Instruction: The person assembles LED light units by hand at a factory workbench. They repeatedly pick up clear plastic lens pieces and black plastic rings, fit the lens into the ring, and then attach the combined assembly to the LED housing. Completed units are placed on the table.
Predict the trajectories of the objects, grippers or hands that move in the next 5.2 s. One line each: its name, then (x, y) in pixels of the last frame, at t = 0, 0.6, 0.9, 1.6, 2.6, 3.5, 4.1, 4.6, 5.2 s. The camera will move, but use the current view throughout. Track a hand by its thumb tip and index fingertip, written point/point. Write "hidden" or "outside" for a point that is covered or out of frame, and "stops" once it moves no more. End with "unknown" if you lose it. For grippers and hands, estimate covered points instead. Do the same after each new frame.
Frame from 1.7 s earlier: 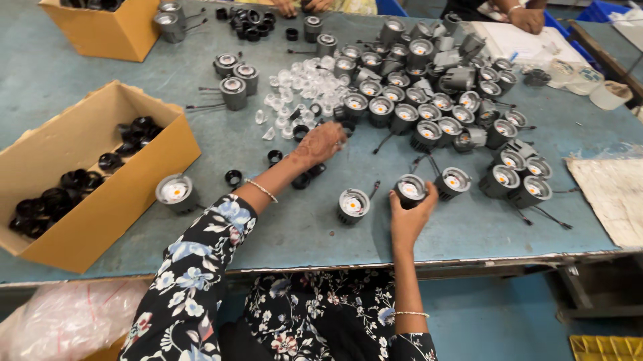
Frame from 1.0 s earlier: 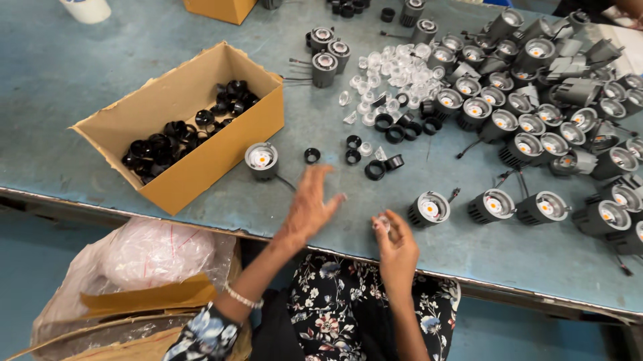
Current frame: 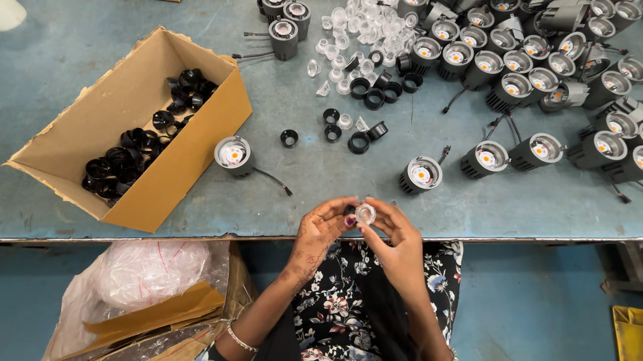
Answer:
clear plastic lens: (365, 214) (366, 234) (366, 235) (370, 236) (371, 236) (373, 232) (379, 243) (385, 253) (400, 216)
black plastic ring: (351, 212) (358, 233) (359, 234) (366, 235) (370, 236) (373, 232) (378, 244) (384, 254) (399, 216)
left hand: (353, 220)/(358, 200) (356, 246)/(362, 219) (354, 243)/(362, 222) (362, 243)/(370, 223) (368, 244)/(371, 223) (365, 242)/(372, 222) (370, 252)/(378, 233) (379, 262)/(382, 245) (401, 225)/(390, 209)
right hand: (363, 230)/(370, 201) (369, 253)/(371, 223) (370, 255)/(372, 225) (373, 251)/(378, 228) (375, 247)/(378, 226) (377, 246)/(382, 225) (388, 254)/(393, 232) (387, 261)/(395, 245) (393, 232)/(405, 206)

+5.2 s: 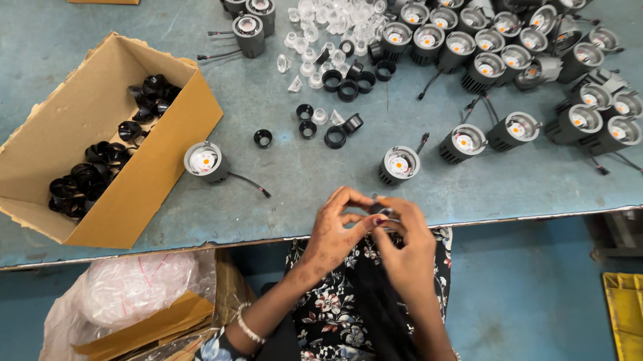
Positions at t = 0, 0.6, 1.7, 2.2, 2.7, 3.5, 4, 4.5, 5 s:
gray LED housing: (399, 165) (385, 186) (372, 192) (372, 192) (374, 192) (375, 193) (263, 63) (260, 60) hidden
clear plastic lens: (379, 210) (415, 179) (375, 190) (375, 189) (378, 189) (378, 192) (261, 59) (258, 56) hidden
black plastic ring: (378, 210) (416, 183) hidden hidden (378, 191) (377, 194) (261, 60) (259, 57) hidden
gray LED unit with lens: (248, 35) (248, 35) (248, 35) (248, 35) (248, 35) (248, 35) (248, 35) (248, 35) (259, 24)
left hand: (380, 219)/(369, 203) (388, 210)/(388, 170) (382, 219)/(387, 175) (385, 218)/(385, 174) (388, 217)/(383, 176) (386, 217)/(381, 174) (293, 65)/(248, 58) (279, 66)/(219, 48) (272, 40)/(238, 21)
right hand: (373, 226)/(383, 200) (424, 193)/(423, 170) (392, 199)/(374, 184) (391, 200)/(374, 183) (388, 199)/(378, 179) (384, 197)/(381, 177) (431, 164)/(428, 161) stops

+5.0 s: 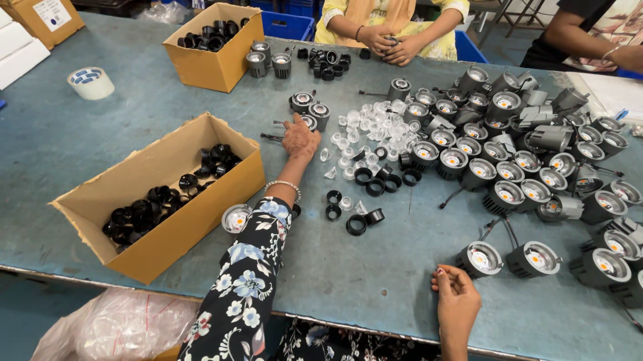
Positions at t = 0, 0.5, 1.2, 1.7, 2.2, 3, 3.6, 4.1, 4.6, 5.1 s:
gray LED housing: (479, 260) (479, 260) (479, 260) (479, 260) (479, 260) (394, 272) (389, 274) stops
black plastic ring: (334, 198) (334, 198) (334, 198) (334, 198) (334, 198) (334, 198) (333, 178) (343, 246) (346, 295) (355, 307)
clear plastic lens: (361, 208) (361, 208) (361, 208) (361, 208) (361, 208) (361, 208) (356, 220) (350, 235) (354, 295) (362, 310)
gray LED unit with lens: (301, 103) (307, 89) stops
gray LED unit with lens: (318, 115) (337, 96) (349, 82) (348, 74) (350, 83) (350, 83) (350, 83) (350, 83) (350, 83) hidden
gray LED unit with lens: (307, 124) (323, 102) (328, 95) stops
left hand: (318, 132)/(294, 115) (332, 111)/(310, 94) (353, 93)/(343, 60) (357, 82)/(340, 60) (427, 117)/(433, 85) (335, 212)/(329, 189) (340, 182)/(333, 178) (345, 262)/(341, 234) (341, 305)/(353, 282) (342, 309)/(358, 295)
right hand: (441, 272)/(439, 268) (440, 270)/(440, 266) (439, 270)/(438, 266) (441, 274)/(440, 270) (466, 275)/(485, 279) (373, 276)/(413, 256) (355, 205)/(364, 199) (352, 248)/(352, 234) (354, 316)/(358, 301) (355, 330)/(363, 294)

